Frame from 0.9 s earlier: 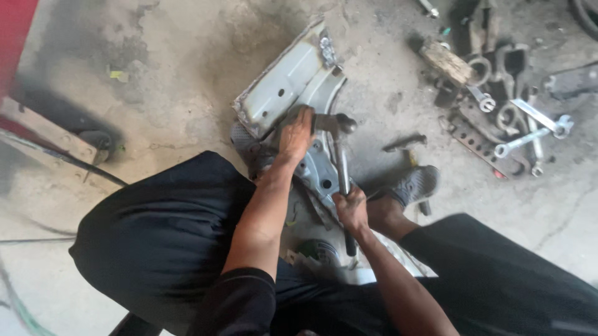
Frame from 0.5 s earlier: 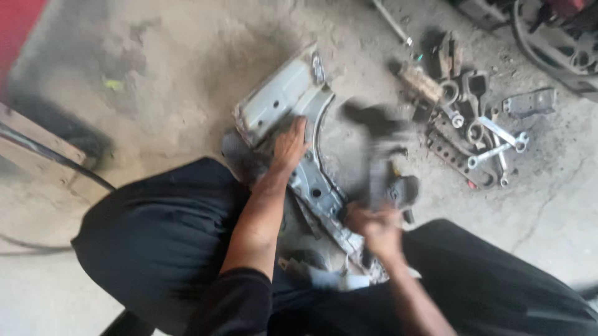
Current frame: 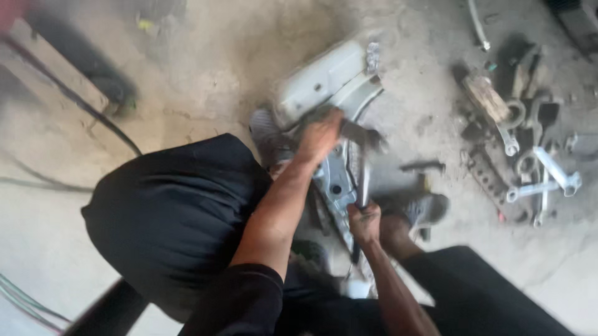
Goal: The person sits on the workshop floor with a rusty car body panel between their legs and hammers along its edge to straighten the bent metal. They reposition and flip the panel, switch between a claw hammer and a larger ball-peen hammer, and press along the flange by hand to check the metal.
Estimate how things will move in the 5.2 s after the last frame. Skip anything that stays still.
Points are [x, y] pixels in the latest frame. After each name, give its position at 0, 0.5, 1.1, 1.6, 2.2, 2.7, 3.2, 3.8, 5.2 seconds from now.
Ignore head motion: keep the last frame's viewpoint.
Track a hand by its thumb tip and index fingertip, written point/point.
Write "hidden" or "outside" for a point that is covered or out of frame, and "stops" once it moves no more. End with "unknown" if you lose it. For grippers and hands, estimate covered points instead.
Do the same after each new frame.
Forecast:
grey rusty car body panel: [332, 157] [326, 153] [330, 166] [330, 178] [325, 155] [339, 157] [361, 160] [355, 175] [408, 153]
large ball-peen hammer: [363, 179] [414, 196] [427, 184] [428, 194] [421, 177] stops
small rectangular steel block: [322, 115] [353, 152] [365, 151] stops
left hand: [339, 141]/[342, 112] [365, 166]/[356, 145] [369, 70]/[358, 40] [347, 51]/[330, 23] [294, 82]/[278, 65] [337, 70]/[316, 72] [387, 60]/[355, 61] [389, 67]/[387, 16] [425, 217]/[426, 202]
right hand: [365, 213]/[363, 219] [397, 208]/[396, 213] [399, 204]/[429, 178] [423, 220]/[437, 196] [410, 220]/[420, 199] [336, 225]/[352, 190] [358, 226]/[372, 195] [375, 246]/[374, 213] outside/[509, 325]

